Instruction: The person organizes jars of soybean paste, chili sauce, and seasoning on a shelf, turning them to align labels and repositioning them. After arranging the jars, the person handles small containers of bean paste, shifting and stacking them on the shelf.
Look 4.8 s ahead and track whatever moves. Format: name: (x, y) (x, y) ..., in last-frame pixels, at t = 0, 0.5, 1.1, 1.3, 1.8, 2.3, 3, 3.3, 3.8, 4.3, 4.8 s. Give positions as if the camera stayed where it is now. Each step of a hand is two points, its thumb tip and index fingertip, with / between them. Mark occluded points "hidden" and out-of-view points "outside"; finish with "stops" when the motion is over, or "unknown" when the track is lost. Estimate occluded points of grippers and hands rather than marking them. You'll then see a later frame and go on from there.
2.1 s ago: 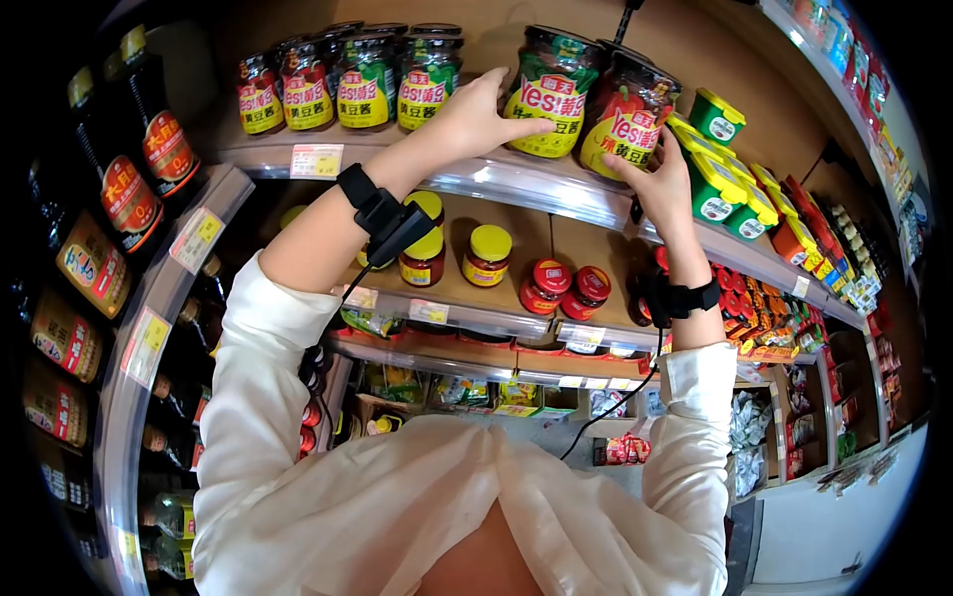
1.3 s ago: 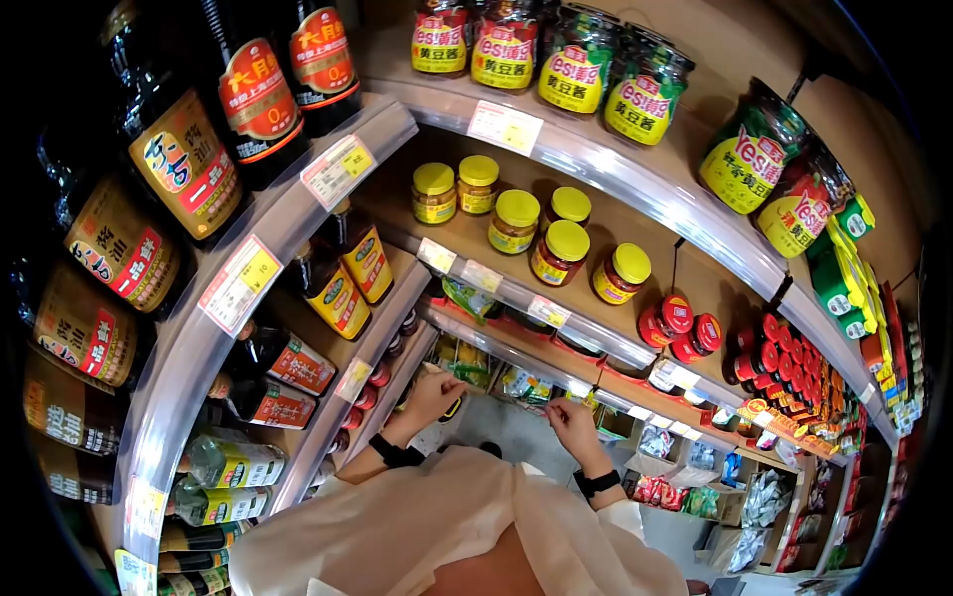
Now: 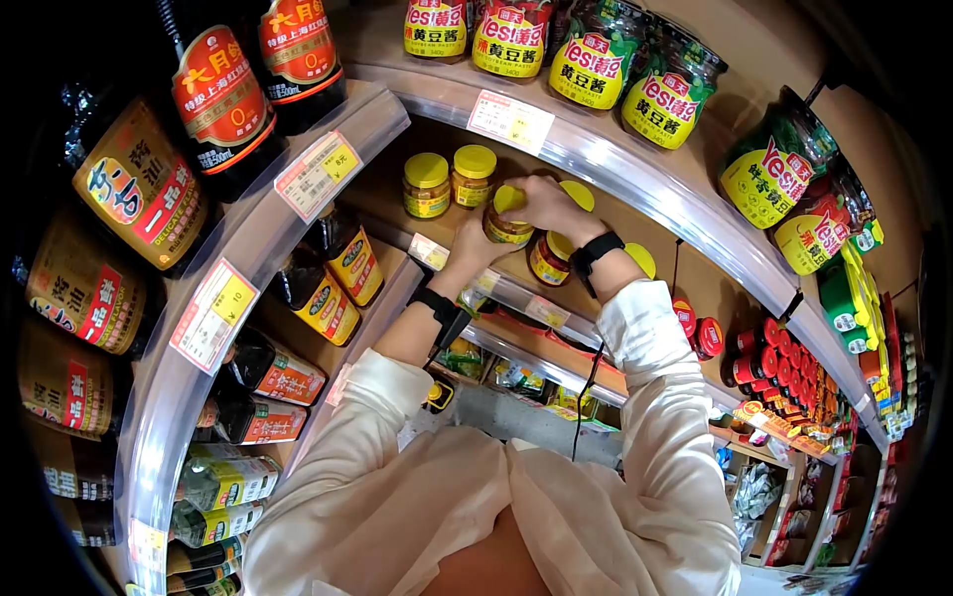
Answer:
small yellow-lidded seasoning jar: (426, 185) (426, 185) (424, 184) (425, 177) (428, 190) (448, 207) (455, 210) stops
left hand: (519, 242)/(498, 197) (513, 258)/(486, 222) (442, 199)/(390, 183) (450, 192)/(402, 175) (450, 209)/(415, 180) (465, 236)/(428, 195) (464, 237)/(439, 197) (465, 234)/(436, 194) (462, 232)/(434, 195) (461, 233)/(432, 196) (538, 286)/(523, 268)
right hand: (504, 217)/(508, 183) (514, 231)/(506, 194) (481, 168)/(483, 149) (474, 162)/(470, 141) (485, 179)/(482, 163) (452, 199)/(448, 172) (447, 204)/(457, 170) (482, 139)/(481, 131) (458, 165)/(468, 136) (515, 155)/(521, 132) (577, 225)/(579, 198)

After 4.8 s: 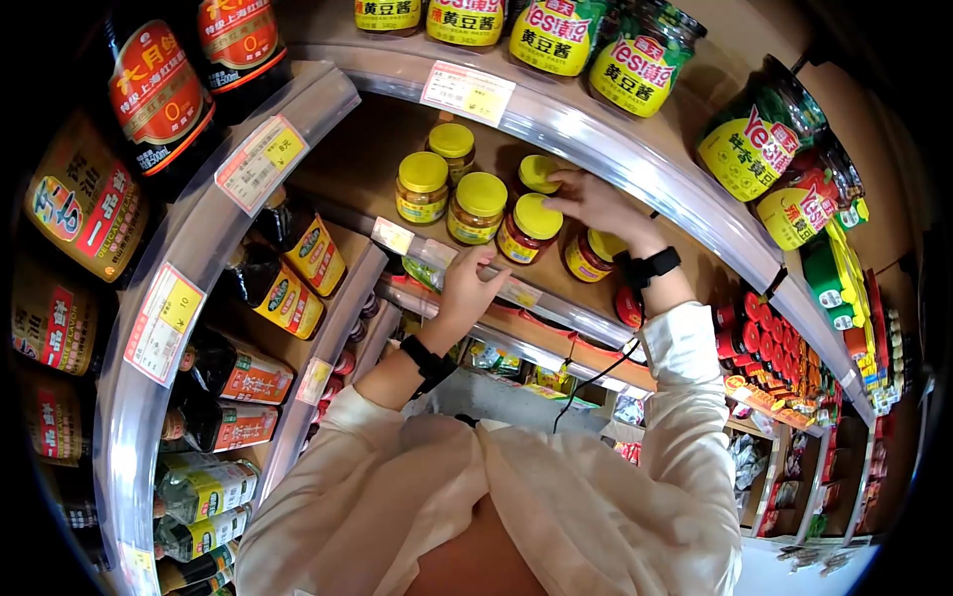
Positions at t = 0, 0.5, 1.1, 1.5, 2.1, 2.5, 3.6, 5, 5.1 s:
yellow-lidded red chili jar: (538, 176) (538, 176) (538, 176) (536, 180) (549, 182) (557, 187) stops
left hand: (506, 266)/(490, 248) (506, 263)/(493, 232) (532, 260)/(512, 218) (522, 270)/(504, 226) (520, 279)/(506, 225) (520, 279)/(506, 225) (498, 269)/(507, 232) (538, 344)/(536, 338) (545, 365)/(543, 361)
right hand: (545, 201)/(547, 173) (544, 239)/(532, 195) (554, 247)/(522, 208) (532, 172)/(539, 143) (553, 196)/(536, 161) (560, 197)/(543, 164) (594, 259)/(600, 216) (564, 407)/(565, 397) (573, 415)/(574, 405)

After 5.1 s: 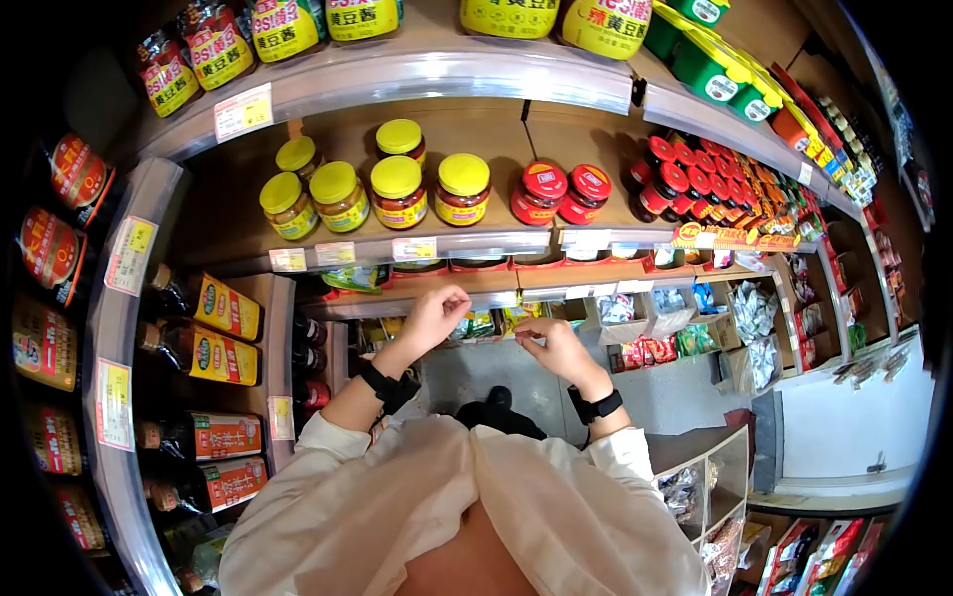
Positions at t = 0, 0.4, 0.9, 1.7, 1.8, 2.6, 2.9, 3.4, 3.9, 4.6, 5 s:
stack of short red jars: (538, 192) (538, 192) (535, 192) (560, 190) (562, 190) (566, 191) stops
stack of short red jars: (584, 194) (584, 194) (590, 194) (616, 195) stops
left hand: (468, 301)/(464, 299) (528, 209)/(529, 192) (561, 203)/(540, 160) (579, 198)/(559, 163) (582, 197)/(562, 162) (585, 193)/(570, 162) (586, 193)/(568, 162) (581, 192)/(568, 161) (587, 191)/(565, 160) (549, 231)/(538, 219) (421, 378)/(414, 385)
right hand: (520, 336)/(517, 326) (626, 209)/(625, 193) (589, 201)/(583, 160) (611, 195)/(619, 154) (610, 195)/(616, 159) (617, 195)/(616, 158) (618, 194)/(616, 152) (617, 194)/(617, 155) (614, 196)/(618, 159) (640, 246)/(644, 233) (601, 351)/(602, 352)

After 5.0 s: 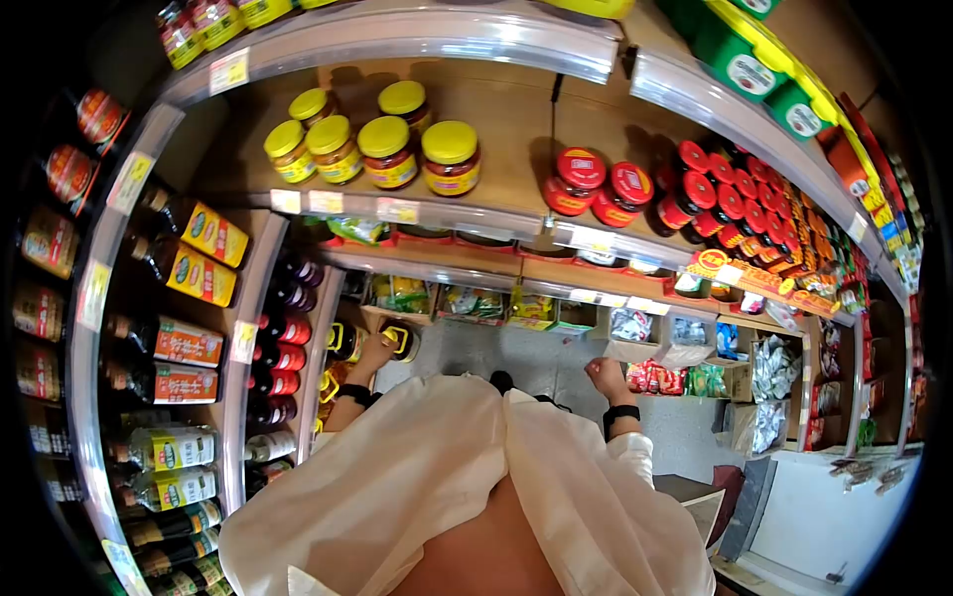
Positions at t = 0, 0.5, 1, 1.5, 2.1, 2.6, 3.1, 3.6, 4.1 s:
left hand: (396, 340)/(388, 346) (371, 388)/(364, 392) (365, 371)/(356, 373) (444, 316)/(432, 313) (711, 202)/(703, 174) (710, 209)/(688, 166) (697, 207)/(692, 168) (711, 202)/(702, 166) (704, 205)/(698, 172)
right hand: (586, 364)/(587, 366) (532, 418)/(529, 419) (530, 417)/(525, 418) (615, 339)/(617, 333) (767, 240)/(765, 227) (740, 202)/(739, 180) (753, 204)/(749, 188) (735, 224)/(723, 184) (722, 219)/(719, 179)

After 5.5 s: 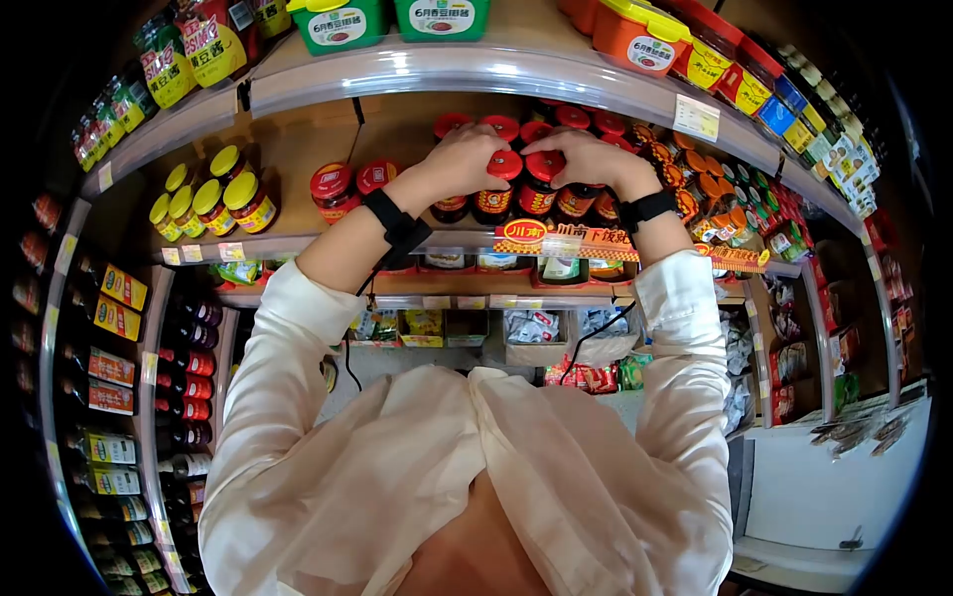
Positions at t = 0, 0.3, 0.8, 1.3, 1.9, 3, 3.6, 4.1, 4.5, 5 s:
tall dark sauce jar with red lid: (608, 204) (608, 204) (608, 204) (608, 204) (625, 189) stops
left hand: (500, 181)/(504, 146) (498, 182)/(505, 144) (497, 185)/(506, 145) (506, 179)/(510, 143) (563, 174)/(565, 144) (593, 194)/(579, 157) (600, 191)/(591, 141) (571, 283)/(557, 280) (449, 212)/(444, 205) outside
right hand: (559, 185)/(526, 148) (554, 185)/(529, 149) (543, 185)/(536, 146) (595, 144)/(591, 128) (639, 187)/(624, 153) (626, 194)/(613, 158) (632, 176)/(627, 142) (611, 276)/(609, 271) (601, 233)/(600, 222) outside

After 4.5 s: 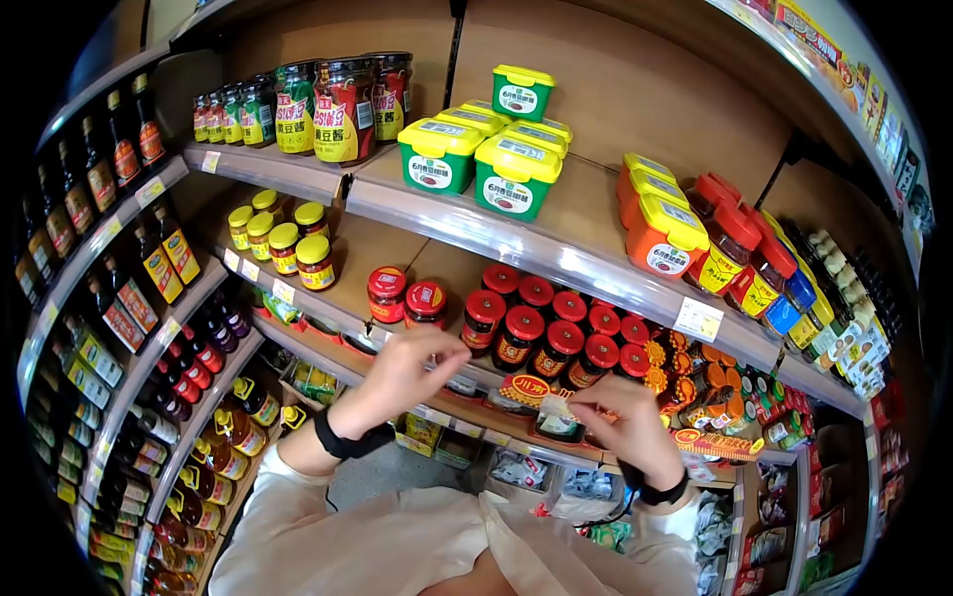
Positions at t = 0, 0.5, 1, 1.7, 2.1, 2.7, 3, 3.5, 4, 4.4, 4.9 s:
green bean paste tub with yellow lid: (521, 94) (521, 94) (520, 89) (525, 89) (495, 87) (484, 102) stops
left hand: (464, 355)/(462, 348) (432, 139)/(438, 108) (426, 147)/(438, 126) (424, 149)/(438, 127) (424, 148)/(437, 129) (432, 138)/(442, 113) (445, 129)/(449, 88) (460, 122)/(461, 96) (448, 115)/(441, 83) (576, 243)/(590, 206) (660, 245)/(663, 193)
right hand: (574, 407)/(576, 398) (583, 80)/(587, 67) (524, 86)/(527, 62) (515, 82)/(526, 71) (480, 78)/(505, 64) (473, 103)/(496, 73) (501, 131)/(529, 74) (494, 124)/(532, 70) (507, 130)/(550, 82) (720, 266)/(728, 239) (710, 266)/(713, 235)

